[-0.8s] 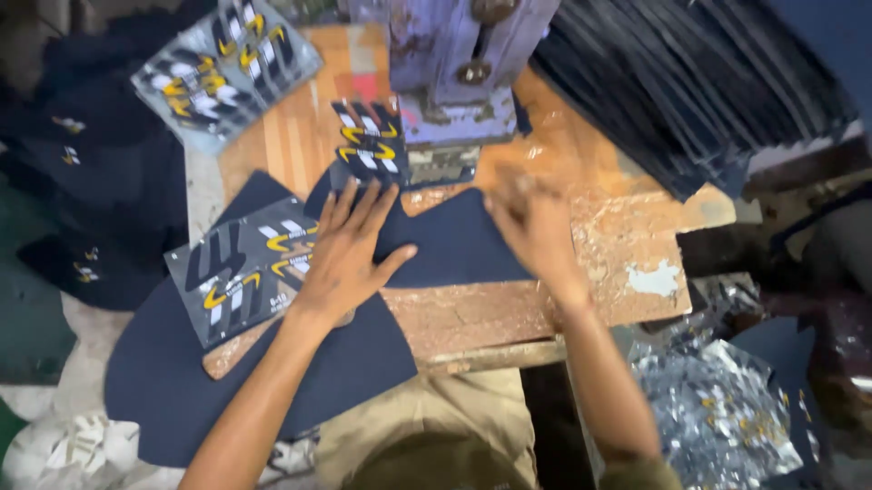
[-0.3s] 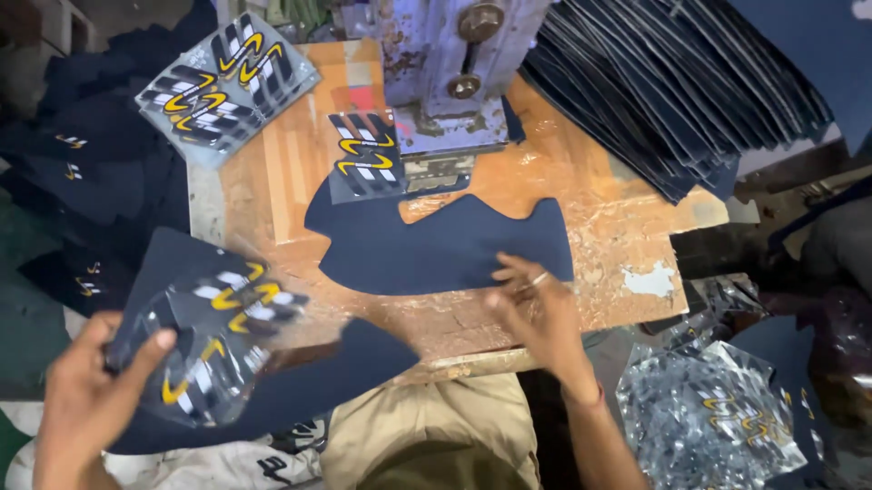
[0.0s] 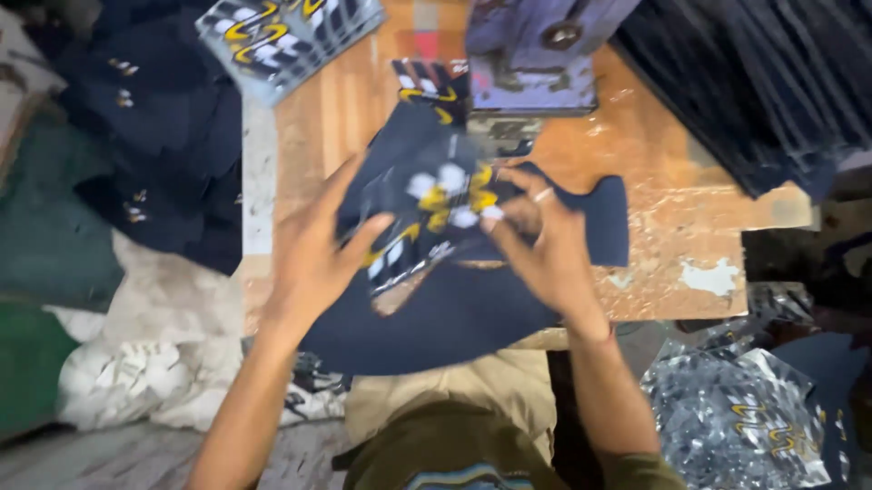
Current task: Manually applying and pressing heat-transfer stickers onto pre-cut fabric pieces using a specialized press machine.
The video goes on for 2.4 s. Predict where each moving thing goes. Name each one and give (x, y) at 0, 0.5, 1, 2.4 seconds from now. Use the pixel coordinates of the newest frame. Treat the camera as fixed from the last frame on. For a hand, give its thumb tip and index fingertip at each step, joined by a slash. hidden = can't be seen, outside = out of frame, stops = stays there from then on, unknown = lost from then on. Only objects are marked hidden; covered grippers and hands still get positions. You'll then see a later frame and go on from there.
navy fabric shoe upper: (416, 283) (421, 272) (209, 288) hidden
clear transfer sheet with yellow and white logos: (426, 218) (394, 353) (575, 245) (429, 253)
left hand: (386, 225)/(354, 158) (422, 190)/(423, 194) (149, 296)/(128, 276) (364, 238)/(372, 220)
right hand: (486, 235)/(506, 178) (459, 337)/(453, 330) (621, 252)/(636, 236) (547, 274)/(558, 223)

